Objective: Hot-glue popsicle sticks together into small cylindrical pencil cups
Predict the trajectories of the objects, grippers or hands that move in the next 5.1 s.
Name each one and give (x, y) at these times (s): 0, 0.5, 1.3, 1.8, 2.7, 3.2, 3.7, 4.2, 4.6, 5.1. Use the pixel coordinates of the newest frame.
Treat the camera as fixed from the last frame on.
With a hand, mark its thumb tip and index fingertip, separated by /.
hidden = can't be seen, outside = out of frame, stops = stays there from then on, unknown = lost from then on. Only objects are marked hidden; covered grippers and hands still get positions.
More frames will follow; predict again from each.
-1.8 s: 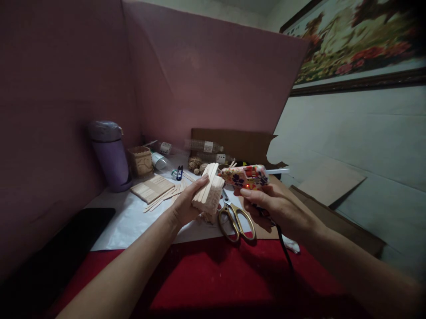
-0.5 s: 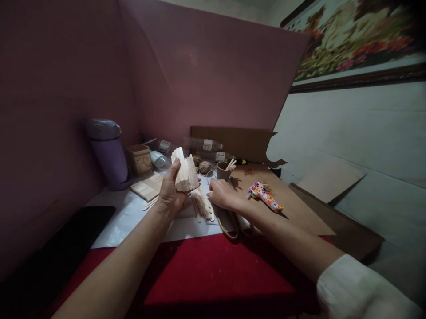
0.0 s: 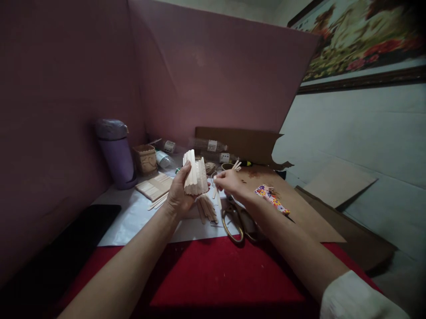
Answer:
curved popsicle-stick cup wall: (195, 174) (209, 182) (213, 186) (215, 187) (216, 188) (214, 185) (199, 174) (200, 174) (202, 174) (210, 179)
wooden popsicle stick: (218, 196) (223, 182) (220, 186) (221, 187) (221, 185) (222, 184) (207, 173) (209, 172) (211, 173) (220, 179)
left hand: (190, 163)/(200, 164) (205, 171)/(217, 176) (217, 181)/(223, 187) (222, 187)/(224, 186) (225, 191)/(224, 186) (223, 187)/(220, 184) (207, 176)/(206, 174) (209, 178)/(207, 172) (211, 178)/(209, 172) (220, 183)/(216, 173)
right hand: (215, 182)/(215, 186) (226, 165)/(226, 159) (224, 168)/(225, 165) (223, 169)/(224, 167) (221, 170)/(222, 167) (223, 165)/(223, 167) (214, 182)/(208, 182) (216, 179)/(209, 178) (217, 182)/(209, 180) (228, 169)/(221, 178)

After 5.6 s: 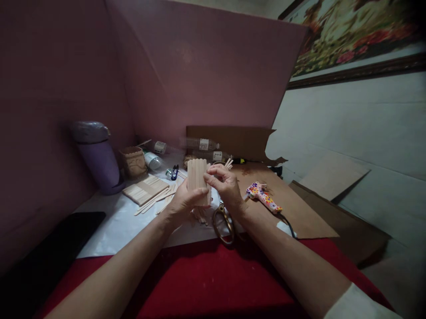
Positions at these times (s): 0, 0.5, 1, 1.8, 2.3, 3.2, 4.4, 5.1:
curved popsicle-stick cup wall: (198, 182) (198, 182) (198, 183) (200, 184) (201, 184) (190, 177) stops
left hand: (210, 188)/(207, 175) (210, 189)/(206, 173) (210, 188)/(205, 176) (212, 190)/(205, 175) (213, 191)/(204, 178) (197, 178)/(198, 176) (200, 178)/(199, 176) (201, 179)/(201, 173)

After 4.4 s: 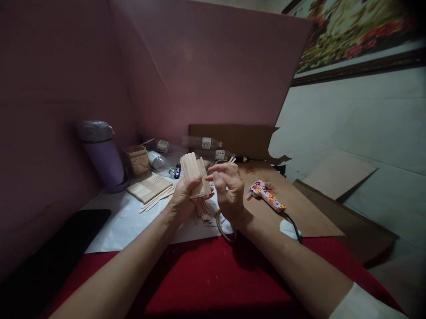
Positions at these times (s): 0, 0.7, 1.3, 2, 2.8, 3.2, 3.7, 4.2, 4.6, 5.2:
curved popsicle-stick cup wall: (195, 175) (196, 175) (190, 174) (177, 170) (182, 173) (180, 173) (182, 172) (191, 174) (190, 172) (185, 172)
left hand: (203, 176)/(203, 174) (205, 177)/(204, 171) (200, 174)/(197, 166) (184, 167)/(180, 165) (189, 168)/(184, 165) (188, 168)/(183, 167) (188, 169)/(184, 165) (197, 176)/(195, 162) (194, 173)/(193, 162) (180, 169)/(190, 167)
right hand: (214, 175)/(202, 181) (214, 173)/(201, 176) (193, 183)/(199, 173) (215, 183)/(211, 185) (209, 192)/(209, 197) (207, 196)/(209, 201) (207, 184)/(208, 195) (196, 182)/(197, 173) (189, 189)/(198, 168) (195, 188)/(195, 172)

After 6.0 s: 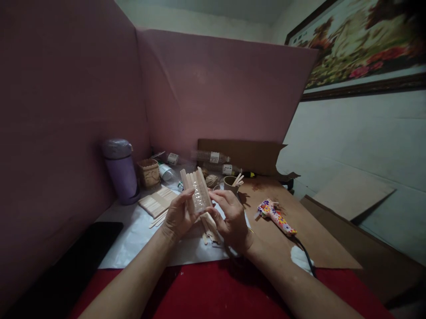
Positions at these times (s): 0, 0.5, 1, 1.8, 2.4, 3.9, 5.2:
curved popsicle-stick cup wall: (196, 191) (199, 190) (200, 191) (205, 195) (210, 196) (205, 195) (206, 195)
floral hot glue gun: (275, 215) (275, 215) (274, 211) (280, 194) (241, 190) (236, 206) (233, 204)
left hand: (195, 191)/(200, 185) (203, 190)/(203, 183) (205, 191)/(204, 183) (203, 186)/(209, 187) (211, 191)/(217, 182) (204, 186)/(215, 184) (203, 186)/(217, 186)
right hand: (208, 208)/(206, 194) (228, 183)/(223, 180) (270, 218)/(274, 216) (275, 204)/(287, 221) (234, 202)/(251, 223) (229, 220)/(250, 244) (227, 219)/(248, 242)

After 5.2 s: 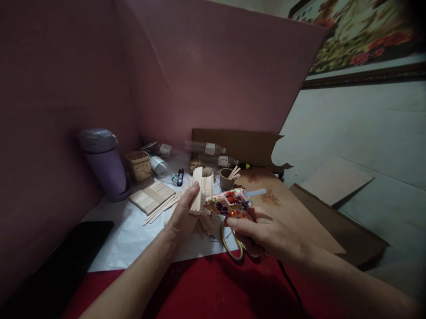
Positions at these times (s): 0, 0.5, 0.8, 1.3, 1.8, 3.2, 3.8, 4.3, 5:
curved popsicle-stick cup wall: (202, 191) (203, 192) (203, 193) (205, 194) (206, 195) (207, 195) stops
floral hot glue gun: (232, 204) (233, 203) (234, 201) (235, 197) (238, 193) (241, 187) (240, 187) (240, 187) (247, 180)
left hand: (199, 182)/(213, 182) (202, 184)/(214, 180) (202, 184)/(215, 181) (204, 185)/(215, 184) (205, 186)/(214, 186) (208, 185)/(218, 186) (207, 185)/(216, 186) (207, 185)/(216, 186) (208, 185)/(218, 189)
right hand: (225, 219)/(248, 243) (225, 217)/(248, 242) (225, 214)/(244, 240) (226, 210)/(244, 228) (229, 207)/(249, 224) (232, 199)/(249, 221) (231, 198)/(251, 223) (231, 198)/(250, 221) (238, 190)/(246, 211)

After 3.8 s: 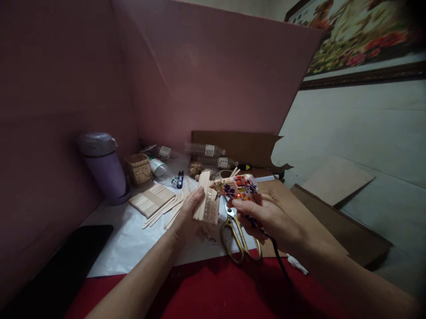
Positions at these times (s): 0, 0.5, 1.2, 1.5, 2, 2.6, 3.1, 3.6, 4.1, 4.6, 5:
curved popsicle-stick cup wall: (207, 198) (208, 198) (209, 200) (207, 199) (191, 188) (177, 183) (178, 184) (178, 185) (179, 185) (190, 190) (208, 199)
floral hot glue gun: (240, 189) (239, 189) (246, 182) (269, 174) (266, 205) (271, 210) stops
wooden popsicle stick: hidden hidden hidden hidden hidden hidden hidden hidden (206, 212) (215, 200) (219, 194)
left hand: (207, 187)/(216, 188) (207, 187)/(216, 188) (207, 187)/(218, 191) (205, 187)/(214, 194) (184, 177)/(194, 179) (169, 174)/(176, 175) (170, 176)/(178, 175) (170, 176)/(178, 175) (171, 176)/(181, 176) (186, 181)/(193, 181) (209, 193)/(217, 197)
right hand: (231, 201)/(251, 226) (230, 200)/(250, 224) (238, 192)/(246, 213) (263, 181)/(266, 193) (267, 208)/(269, 207) (200, 213)/(198, 208) (205, 204)/(205, 203) (206, 206)/(203, 205) (206, 209)/(205, 212) (212, 192)/(214, 181) (220, 182)/(223, 174)

